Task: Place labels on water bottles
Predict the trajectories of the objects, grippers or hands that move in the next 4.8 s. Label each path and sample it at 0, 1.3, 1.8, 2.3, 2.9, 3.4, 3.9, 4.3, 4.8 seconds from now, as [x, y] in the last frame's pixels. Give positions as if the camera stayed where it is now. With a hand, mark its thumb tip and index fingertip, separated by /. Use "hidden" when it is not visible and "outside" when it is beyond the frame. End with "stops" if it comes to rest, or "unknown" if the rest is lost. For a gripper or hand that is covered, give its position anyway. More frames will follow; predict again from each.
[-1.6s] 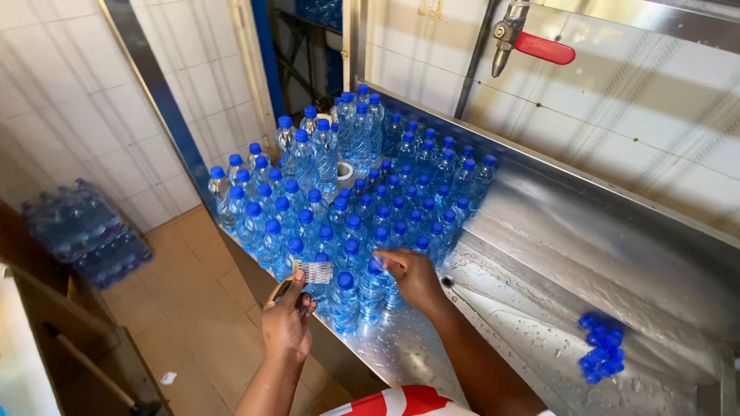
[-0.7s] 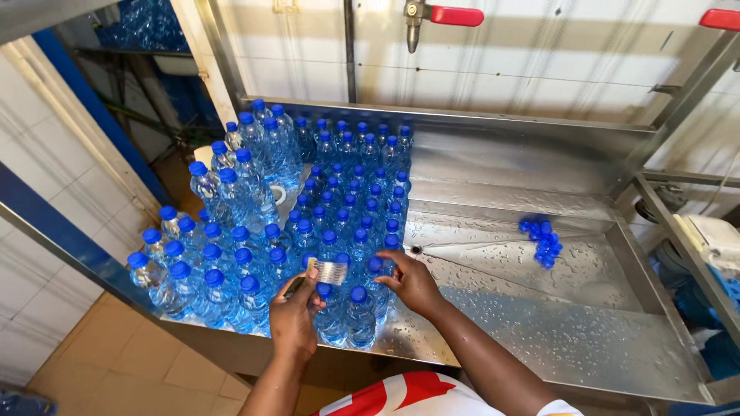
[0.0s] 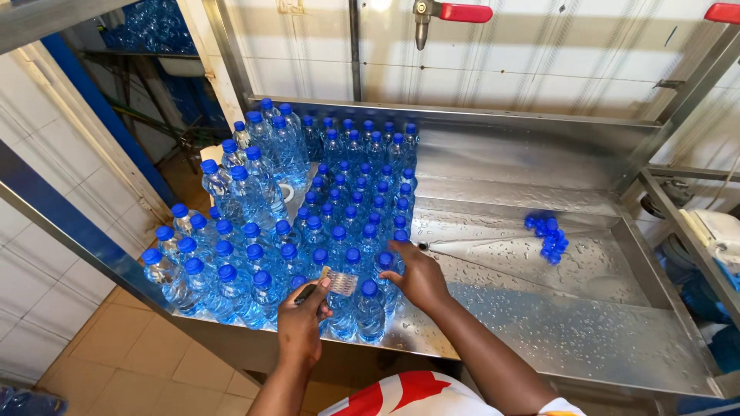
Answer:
stack of clear plastic seal labels: [341, 283] [330, 207] [333, 217] [343, 216] [331, 210] [327, 213] [320, 211] [318, 215] [326, 214]
small dark scissors: [306, 294] [309, 210] [315, 217] [320, 213] [308, 218] [303, 221] [298, 223] [299, 227] [306, 227]
clear plastic seal label: hidden hidden hidden [353, 207] [334, 141] hidden hidden hidden hidden
clear plastic seal label: hidden hidden hidden hidden hidden hidden hidden [317, 200] [328, 130]
left hand: [327, 281]/[327, 277] [324, 207]/[323, 207] [319, 215]/[325, 221] [340, 212]/[336, 215] [327, 206]/[318, 206] [321, 207]/[313, 208] [314, 209]/[310, 210] [314, 214]/[314, 217] [323, 213]/[318, 216]
right hand: [380, 274]/[391, 237] [341, 193]/[330, 194] [349, 202]/[340, 202] [358, 202]/[352, 209] [338, 135]/[335, 143] [330, 151]/[321, 131] [317, 199]/[315, 200] [328, 189]/[316, 196] [330, 127]/[325, 129]

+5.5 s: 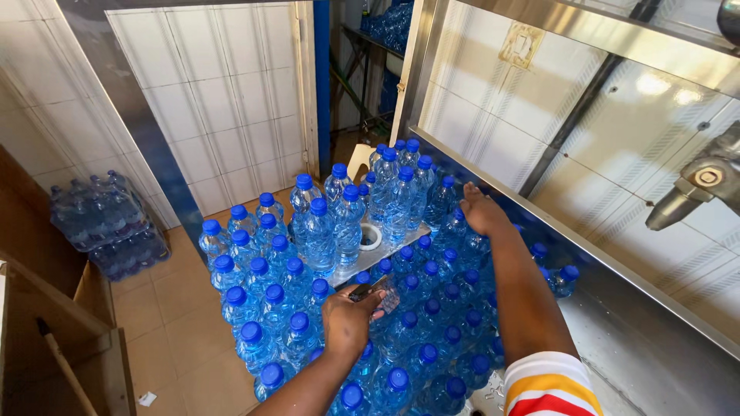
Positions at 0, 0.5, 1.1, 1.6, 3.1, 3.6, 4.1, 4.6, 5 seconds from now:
clear plastic seal label: hidden hidden [388, 269] [493, 226] hidden hidden hidden hidden hidden
clear plastic seal label: hidden hidden hidden hidden [392, 279] [492, 209] hidden hidden hidden
right hand: [461, 200]/[465, 184] [426, 217]/[446, 178] [390, 267]/[387, 258] [499, 222]/[494, 222] [409, 276]/[391, 271] [492, 206]/[496, 203] [454, 213]/[473, 181] [398, 280]/[396, 274] [406, 279]/[406, 280]

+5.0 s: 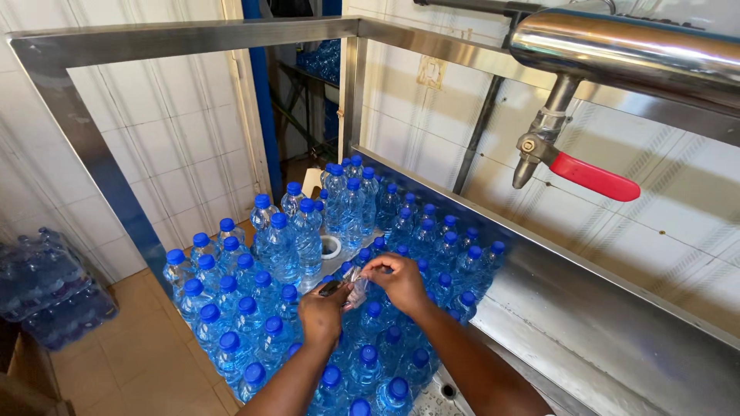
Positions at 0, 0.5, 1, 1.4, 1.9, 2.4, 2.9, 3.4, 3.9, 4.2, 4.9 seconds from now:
clear plastic seal label: [360, 275] [359, 285] [455, 238] hidden hidden hidden hidden hidden hidden hidden hidden
clear plastic seal label: hidden hidden hidden hidden hidden [356, 285] [453, 219] hidden hidden hidden hidden
clear plastic seal label: hidden hidden hidden hidden hidden hidden hidden hidden hidden [366, 282] [443, 256]
right hand: [364, 271]/[364, 272] [364, 291]/[359, 286] [463, 239]/[453, 236] [457, 234]/[450, 220] [360, 293]/[360, 283] [369, 292]/[357, 276] [465, 214]/[452, 221] [438, 221]/[443, 212] [357, 282]/[355, 282] [368, 274]/[369, 274] [446, 253]/[442, 248]

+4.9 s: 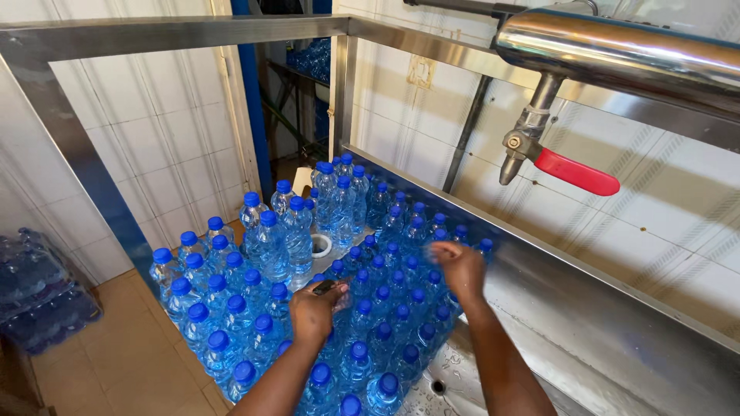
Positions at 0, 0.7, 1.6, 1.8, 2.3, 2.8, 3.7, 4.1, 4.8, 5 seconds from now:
stack of clear plastic seal labels: [341, 297] [335, 283] [351, 272] [351, 274] [336, 283] [335, 280] [365, 291] [369, 298] [332, 303] [328, 306]
small dark scissors: [323, 288] [316, 278] [332, 265] [329, 265] [317, 274] [317, 272] [343, 281] [353, 287] [320, 289] [313, 292]
clear plastic seal label: hidden hidden [360, 268] [432, 232] [460, 228] [458, 224] hidden hidden hidden hidden
clear plastic seal label: hidden hidden hidden hidden hidden hidden hidden [385, 293] [483, 240] [484, 244]
left hand: [345, 285]/[342, 284] [341, 271]/[338, 271] [355, 269]/[351, 274] [352, 266]/[348, 267] [341, 271]/[337, 270] [342, 269]/[337, 268] [369, 281]/[367, 280] [373, 289]/[373, 290] [345, 284]/[341, 291] [335, 282]/[336, 292]
right hand: [436, 249]/[432, 244] [458, 258]/[452, 231] [370, 274]/[364, 263] [433, 228]/[429, 227] [459, 225]/[457, 223] [456, 222]/[457, 223] [370, 286]/[373, 281] [388, 292]/[390, 294] [489, 236]/[485, 236] [485, 238]/[485, 230]

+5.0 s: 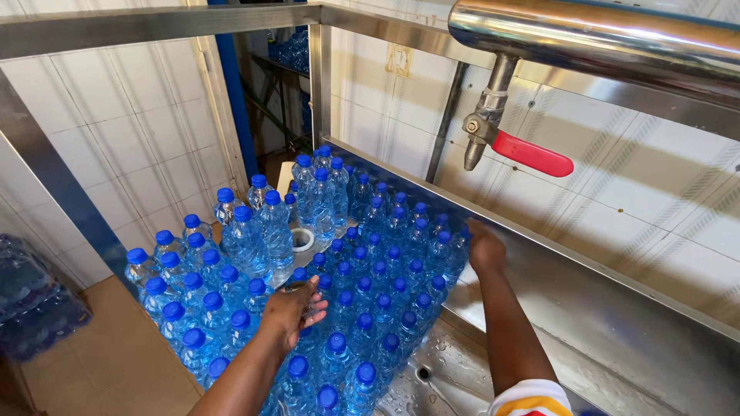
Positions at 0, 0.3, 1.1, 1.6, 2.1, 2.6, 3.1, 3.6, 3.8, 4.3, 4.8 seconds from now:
stack of clear plastic seal labels: [310, 300] [327, 302] [358, 325] [358, 311] [353, 312] [360, 310] [343, 298] [337, 293] [341, 294] [355, 298] [354, 300]
small dark scissors: [294, 288] [307, 293] [345, 309] [348, 296] [346, 293] [351, 297] [330, 285] [324, 280] [328, 281] [342, 290] [343, 291]
clear plastic seal label: hidden hidden [371, 328] [402, 338] hidden hidden hidden hidden hidden hidden hidden
left hand: [316, 277]/[317, 286] [330, 274]/[334, 286] [363, 322]/[364, 314] [370, 306]/[368, 301] [363, 300]/[362, 295] [369, 312]/[368, 305] [356, 290]/[352, 289] [348, 283]/[346, 278] [351, 288]/[347, 280] [362, 303]/[364, 291] [363, 298]/[363, 293]
right hand: [466, 227]/[467, 220] [407, 274]/[405, 266] [366, 330]/[376, 323] [400, 341]/[400, 339] [388, 352]/[388, 328] [376, 314]/[380, 306] [378, 319]/[371, 312] [364, 335]/[354, 312] [371, 328]/[359, 307] [376, 301]/[377, 296] [390, 299]/[382, 290]

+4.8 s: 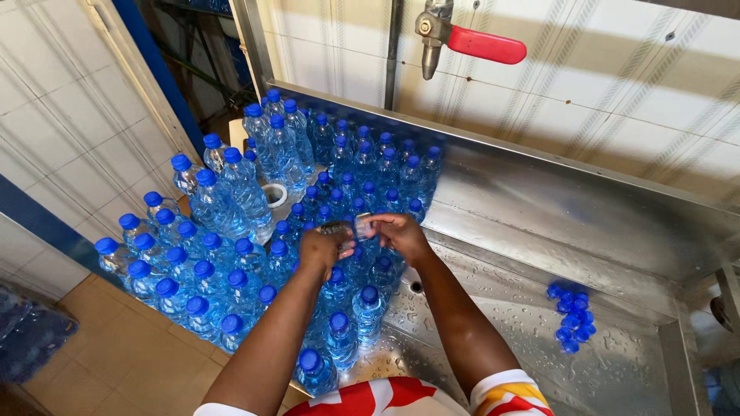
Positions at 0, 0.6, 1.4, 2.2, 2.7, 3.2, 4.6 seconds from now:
left hand: [351, 232]/[350, 228] [340, 219]/[340, 217] [355, 232]/[352, 226] [346, 217]/[343, 216] [357, 226]/[353, 221] [356, 233]/[351, 223] [350, 219]/[345, 214]
right hand: [377, 226]/[368, 219] [363, 229]/[362, 226] [370, 230]/[369, 226] [400, 251]/[388, 236] [360, 231]/[362, 223] [363, 230]/[365, 228] [359, 223]/[363, 204]

